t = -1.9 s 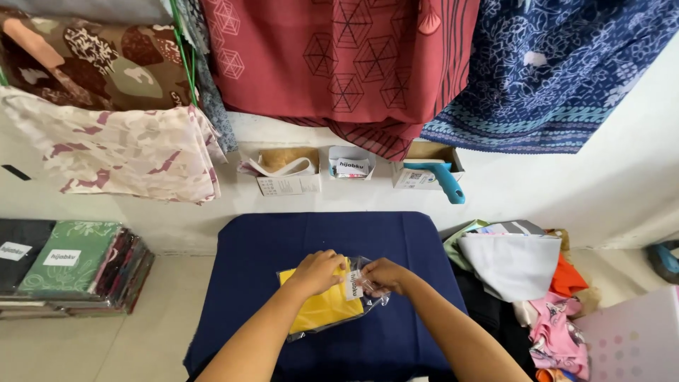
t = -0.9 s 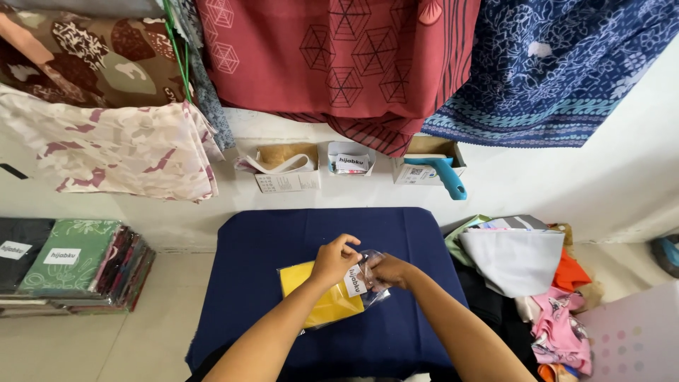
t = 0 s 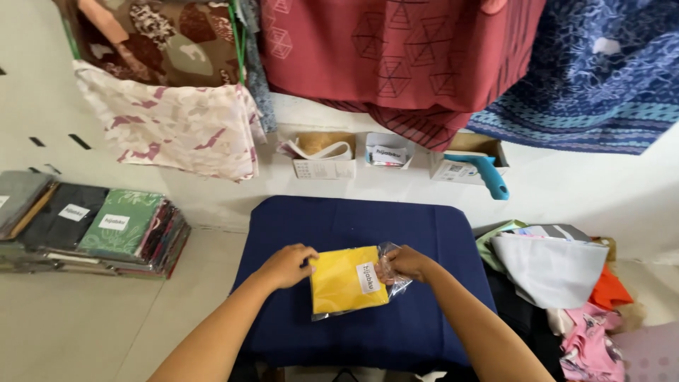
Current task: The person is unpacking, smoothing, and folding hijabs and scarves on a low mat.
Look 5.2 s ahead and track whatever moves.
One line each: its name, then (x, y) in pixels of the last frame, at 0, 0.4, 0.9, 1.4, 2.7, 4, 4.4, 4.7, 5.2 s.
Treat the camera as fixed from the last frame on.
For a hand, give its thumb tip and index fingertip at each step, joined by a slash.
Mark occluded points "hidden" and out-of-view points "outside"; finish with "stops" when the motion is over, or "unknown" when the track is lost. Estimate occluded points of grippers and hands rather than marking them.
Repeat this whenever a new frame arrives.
yellow hijab in clear plastic bag: (347, 280) (347, 279) (346, 279) (346, 281) (349, 279) (348, 277) (346, 279) (351, 277) (357, 246)
white hijabku label card: (368, 277) (361, 279) (357, 280) (354, 282) (343, 278) (346, 280) (342, 279) (346, 273) (355, 264)
left hand: (313, 267)/(316, 259) (313, 292)/(316, 282) (317, 299)/(320, 290) (319, 298)/(321, 290) (322, 279)/(322, 276) (363, 288)/(351, 253) (371, 245)/(364, 240) (383, 242)/(376, 242) (348, 214)/(346, 215)
right hand: (384, 268)/(378, 265) (379, 269)/(372, 267) (378, 265)/(369, 269) (375, 269)/(366, 276) (373, 261)/(362, 263) (416, 271)/(420, 258) (427, 280)/(437, 276) (414, 302)/(426, 309) (395, 234)/(395, 223)

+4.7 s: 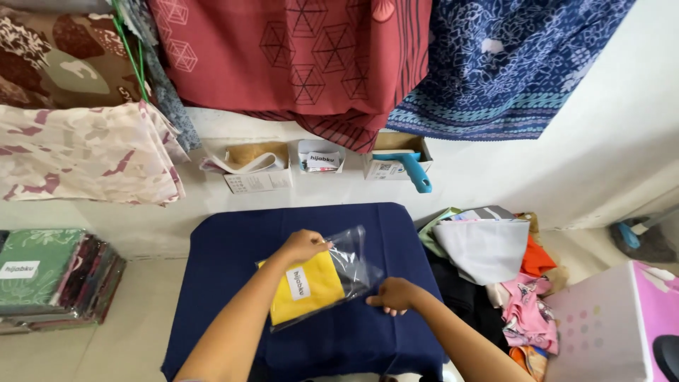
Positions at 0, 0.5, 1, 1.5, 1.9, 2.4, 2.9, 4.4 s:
yellow hijab in clear plastic bag: (304, 286) (301, 256) (289, 278) (322, 282) (317, 288) (322, 286) (329, 253) (301, 284)
white hijabku label card: (298, 283) (301, 274) (300, 305) (321, 302) (306, 305) (309, 301) (332, 273) hidden
left hand: (331, 246)/(326, 248) (288, 225)/(287, 226) (268, 227)/(263, 229) (279, 301)/(269, 306) (277, 278)/(267, 269) (322, 248)/(317, 239) (320, 220)/(318, 216) (298, 274)/(289, 252)
right hand: (369, 301)/(381, 306) (337, 238)/(337, 227) (319, 233)/(319, 230) (369, 268)/(366, 267) (360, 280)/(362, 281) (367, 279)/(374, 273) (372, 237)/(376, 225) (301, 278)/(306, 251)

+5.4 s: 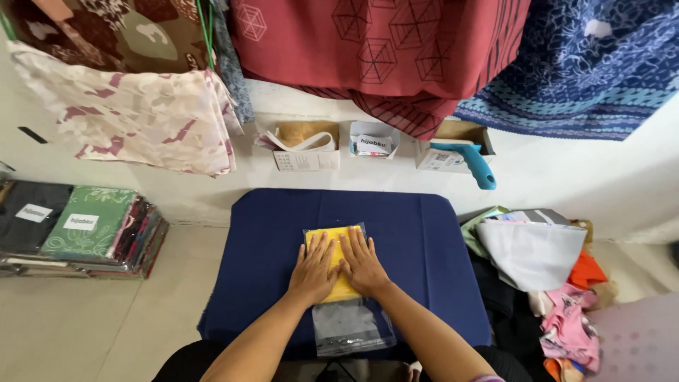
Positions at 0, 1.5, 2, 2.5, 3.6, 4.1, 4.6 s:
left hand: (338, 265)/(334, 240) (317, 308)/(319, 307) (323, 302)/(321, 304) (322, 286)/(322, 292) (316, 286)/(316, 296) (348, 273)/(344, 250) (352, 265)/(338, 240)
right hand: (341, 262)/(340, 235) (384, 303)/(379, 298) (381, 280)/(379, 286) (377, 284)/(374, 282) (387, 279)/(382, 283) (382, 282)/(385, 273) (383, 279)/(384, 269)

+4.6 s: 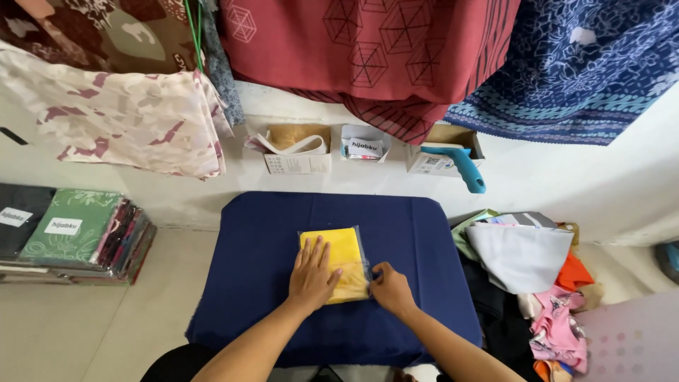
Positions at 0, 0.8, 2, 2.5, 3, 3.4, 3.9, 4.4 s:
right hand: (373, 283)/(374, 272) (334, 263)/(336, 238) stops

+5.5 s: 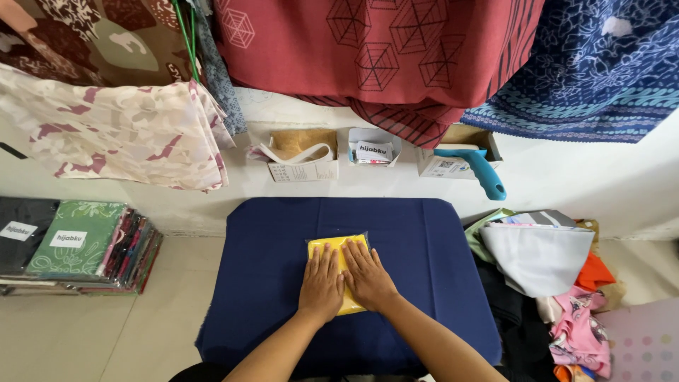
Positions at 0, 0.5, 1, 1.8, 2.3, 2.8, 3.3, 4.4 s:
left hand: (342, 275)/(335, 249) (342, 274)/(335, 250) (342, 274)/(336, 250) (344, 309)/(340, 292) (336, 278)/(326, 282) (324, 263)/(306, 240) (344, 281)/(339, 256) (345, 280)/(339, 255)
right hand: (343, 272)/(343, 246) (343, 272)/(343, 246) (343, 272)/(343, 246) (344, 268)/(342, 243) (361, 290)/(353, 271) (355, 258)/(362, 257) (348, 283)/(346, 254) (343, 282)/(346, 256)

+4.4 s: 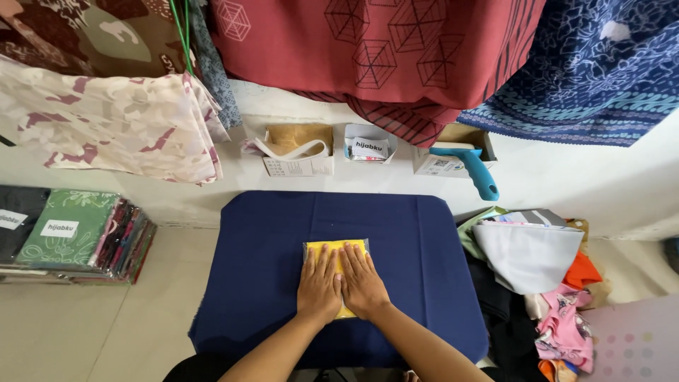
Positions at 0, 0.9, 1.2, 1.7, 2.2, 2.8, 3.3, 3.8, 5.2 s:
yellow hijab in clear plastic bag: (337, 279) (340, 281) (340, 282) (340, 284) (330, 254) (175, 260) (94, 288) (168, 258) (207, 248)
white hijabku label card: hidden (356, 294) (356, 295) (355, 297) (339, 258) (201, 250) (117, 287) (182, 274) hidden
left hand: (339, 274)/(334, 249) (341, 275)/(334, 250) (341, 275)/(328, 248) (340, 274)/(326, 247) (258, 261)/(283, 252) (187, 240)/(189, 234) (103, 281)/(112, 272) (181, 277)/(171, 272) (265, 212)/(266, 199)
right hand: (337, 276)/(341, 250) (357, 256)/(375, 240) (356, 259)/(365, 252) (352, 267)/(355, 257) (353, 242)/(353, 237) (295, 250)/(290, 252) (326, 262)/(324, 258) (355, 275)/(352, 271) (490, 237)/(491, 233)

